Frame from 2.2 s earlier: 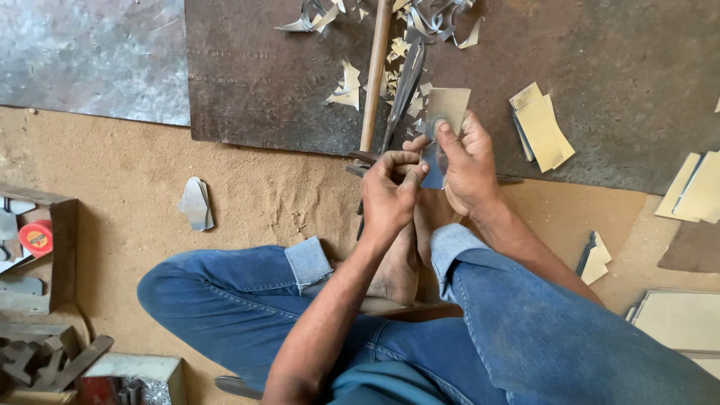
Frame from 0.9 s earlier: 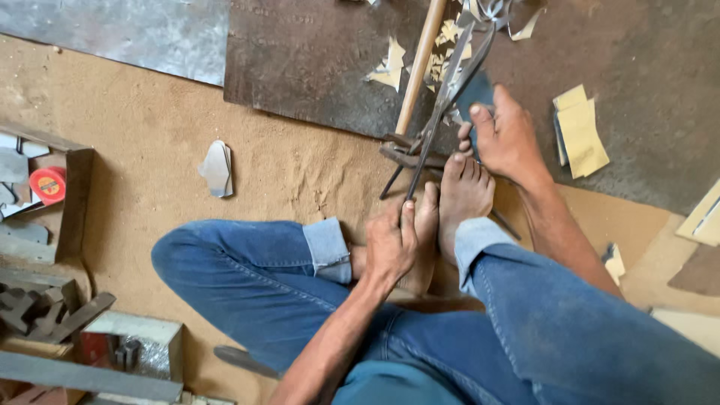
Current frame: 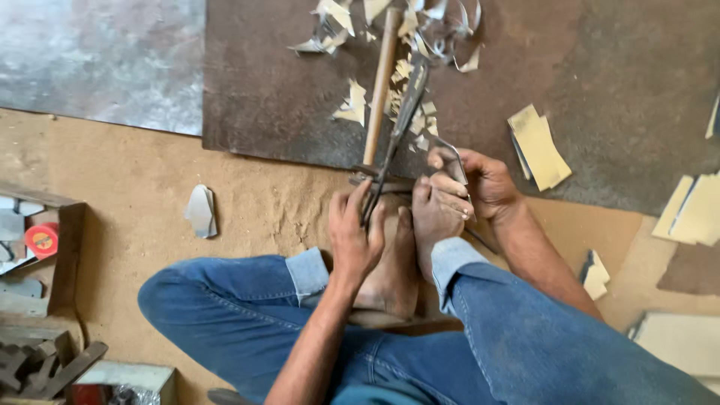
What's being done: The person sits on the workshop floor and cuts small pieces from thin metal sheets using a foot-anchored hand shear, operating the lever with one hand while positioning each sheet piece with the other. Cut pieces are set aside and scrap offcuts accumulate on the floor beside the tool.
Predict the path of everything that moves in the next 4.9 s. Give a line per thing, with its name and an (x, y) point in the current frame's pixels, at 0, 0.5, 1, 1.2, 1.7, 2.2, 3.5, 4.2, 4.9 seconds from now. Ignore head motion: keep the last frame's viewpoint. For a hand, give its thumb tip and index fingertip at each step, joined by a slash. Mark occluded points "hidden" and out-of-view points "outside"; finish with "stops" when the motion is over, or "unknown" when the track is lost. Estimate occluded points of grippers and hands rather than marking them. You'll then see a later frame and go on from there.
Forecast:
long iron hand shear: (396, 135) (399, 127) (391, 138) (393, 143) (389, 150) (392, 144) (382, 138) (382, 138) (401, 136)
notched metal piece with clipped corners: (459, 171) (434, 185) (438, 147) (446, 124) (429, 138) (408, 152) (153, 188) (167, 195) (167, 195)
left hand: (380, 207)/(368, 182) (418, 163)/(413, 152) (375, 196)/(356, 172) (373, 238)/(373, 234) (371, 232)/(378, 229) (368, 223)/(373, 223) (171, 214)/(150, 202) (393, 206)/(388, 188) (421, 192)/(419, 170)
right hand: (468, 161)/(443, 169) (422, 184)/(410, 167) (438, 137)/(431, 140) (448, 114)/(440, 111) (426, 130)/(430, 135) (406, 149)/(415, 136) (487, 160)/(489, 146) (529, 183)/(583, 161) (531, 189)/(574, 157)

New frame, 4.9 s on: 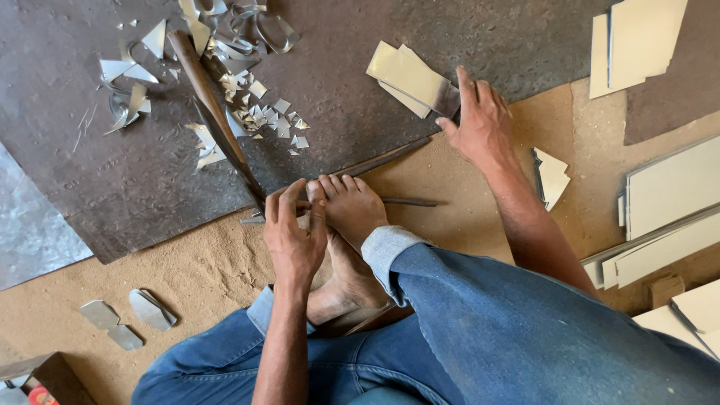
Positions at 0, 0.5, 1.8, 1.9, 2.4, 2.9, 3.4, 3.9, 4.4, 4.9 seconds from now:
long iron hand shear: (245, 174) (238, 170) (238, 170) (238, 170) (238, 170) (238, 170) (238, 170) (285, 147) (281, 162) (300, 154)
rectangular metal sheet piece: (421, 82) (419, 102) (354, 135) (354, 134) (361, 148) (311, 161) (258, 167) (207, 80) (219, 119) (208, 139)
left hand: (317, 202)/(302, 182) (330, 185)/(310, 157) (324, 122)/(320, 104) (318, 122)/(319, 111) (322, 177)/(309, 131) (285, 194)/(270, 153) (272, 205)/(224, 169) (322, 236)/(316, 222) (317, 231)/(285, 212) (326, 219)/(294, 199)
right hand: (444, 121)/(464, 68) (444, 137)/(464, 94) (397, 119)/(389, 102) (397, 120)/(391, 106) (399, 132)/(383, 117) (352, 145)/(332, 120) (308, 143)/(295, 121) (250, 60)/(243, 48) (267, 81)/(256, 78) (244, 92)/(262, 103)

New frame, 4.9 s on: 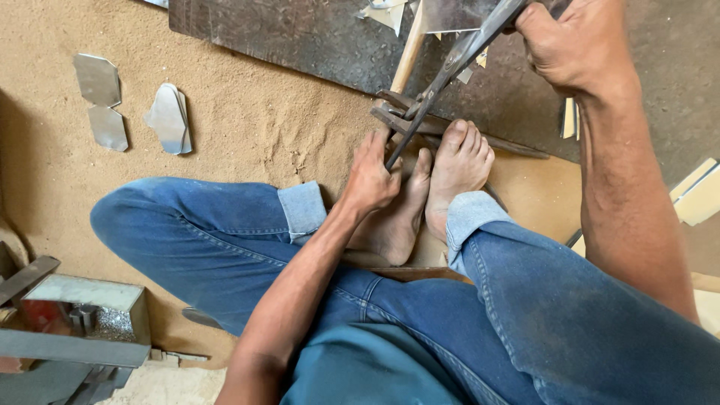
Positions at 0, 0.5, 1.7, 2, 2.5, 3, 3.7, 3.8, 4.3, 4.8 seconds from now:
long iron hand shear: (436, 88) (435, 88) (444, 74) (441, 80) (445, 64) (478, 70) (564, 83) stops
rectangular metal sheet piece: (472, 13) (470, 12) outside outside outside outside (522, 57) (521, 56) (561, 53) (518, 60)
left hand: (399, 162)/(385, 122) (396, 151)/(389, 126) (393, 156)/(394, 124) (402, 169)/(388, 118) (402, 163)/(382, 118) (550, 36)/outside (516, 74)/(506, 52) (505, 70)/(501, 57) (490, 66)/(493, 45) (497, 82)/(502, 79)
right hand: outside/(513, 20) (523, 9)/(527, 27) (510, 20)/outside (496, 30)/(520, 8) (504, 2)/outside (561, 44)/(584, 18) (518, 99)/(547, 77) (511, 104)/(551, 82) (555, 84)/(581, 63) (524, 106)/(544, 77)

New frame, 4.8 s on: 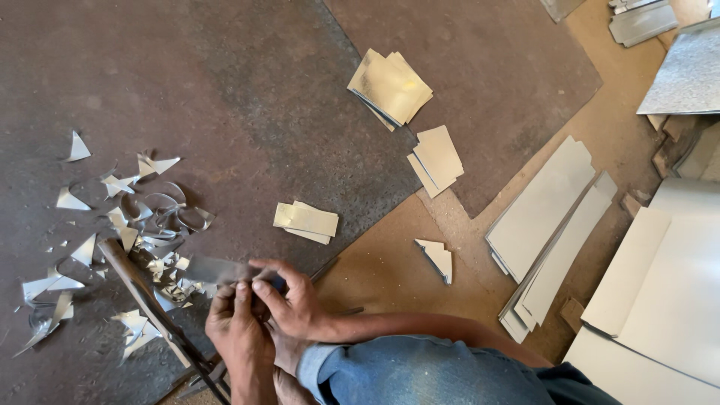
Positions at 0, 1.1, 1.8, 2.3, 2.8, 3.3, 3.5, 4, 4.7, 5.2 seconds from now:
long iron hand shear: (178, 337) hidden (173, 335) (196, 335) (199, 332) (214, 323) (209, 327) (197, 339) (205, 338) (201, 330)
rectangular metal sheet piece: (231, 273) (261, 300) (185, 238) (176, 276) (179, 277) (179, 280) (178, 285) (187, 260) (201, 266) (191, 263)
left hand: (241, 286)/(244, 281) (259, 341)/(231, 319) (230, 369)/(192, 377) (260, 376)/(228, 370) (265, 373)/(230, 368) (271, 373)/(239, 357) (263, 372)/(240, 356) (264, 375)/(226, 368) (269, 371)/(227, 365) (269, 366)/(228, 358)
right hand: (256, 287)/(250, 265) (256, 293)/(238, 255) (206, 237)/(196, 217) (194, 260)/(183, 259) (198, 256)/(185, 257) (199, 258)/(189, 259) (191, 265)/(190, 263) (198, 243)/(197, 236) (213, 271)/(207, 251) (210, 269)/(208, 251)

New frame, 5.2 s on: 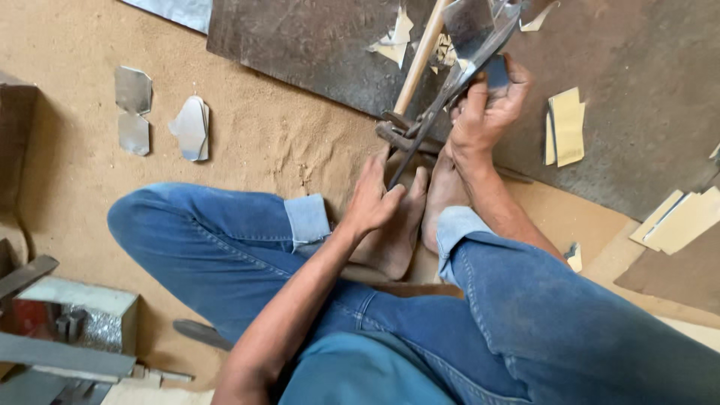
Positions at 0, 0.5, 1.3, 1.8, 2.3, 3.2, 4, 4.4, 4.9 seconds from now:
long iron hand shear: (436, 108) (436, 100) (448, 95) stops
rectangular metal sheet piece: (481, 43) (467, 41) (508, 76) (516, 104) (498, 99) (575, 106) (513, 124) (479, 136) (444, 143)
left hand: (401, 183)/(387, 142) (397, 187)/(381, 142) (493, 101)/(489, 68) (499, 119)/(485, 84) (486, 113)/(475, 89) (588, 284)/(611, 256) (545, 211)/(611, 133) (445, 154)/(458, 111) (423, 149)/(449, 119)
right hand: (484, 68)/(506, 52) (478, 64)/(497, 44) (501, 125)/(534, 106) (508, 142)/(533, 131) (493, 138)/(522, 125) (566, 138)/(586, 123) (532, 150)/(542, 127) (486, 145)/(489, 123) (453, 141)/(454, 113)

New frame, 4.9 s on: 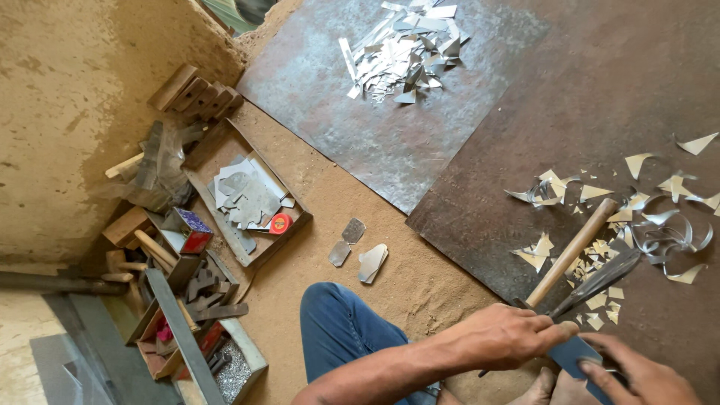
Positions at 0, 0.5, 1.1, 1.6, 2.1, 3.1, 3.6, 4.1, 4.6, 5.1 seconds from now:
rectangular metal sheet piece: (576, 360) (570, 364) (642, 339) (629, 325) (617, 318) (623, 313) (626, 329) (598, 394) (605, 351) (620, 324)
left hand: (543, 343)/(572, 326) (546, 354)/(582, 334) (538, 304)/(527, 259) (510, 387)/(504, 390) (512, 375)/(518, 373) (512, 366)/(512, 370) (512, 362)/(516, 355) (570, 357)/(570, 349) (555, 332)/(542, 303) (505, 375)/(509, 381)
right hand: (595, 372)/(599, 344) (569, 362)/(561, 338) (637, 329)/(633, 323) (614, 310)/(618, 312) (603, 312)/(609, 314) (613, 311)/(619, 315) (623, 320)/(618, 316) (595, 360)/(553, 357) (609, 339)/(601, 339) (613, 308)/(611, 308)

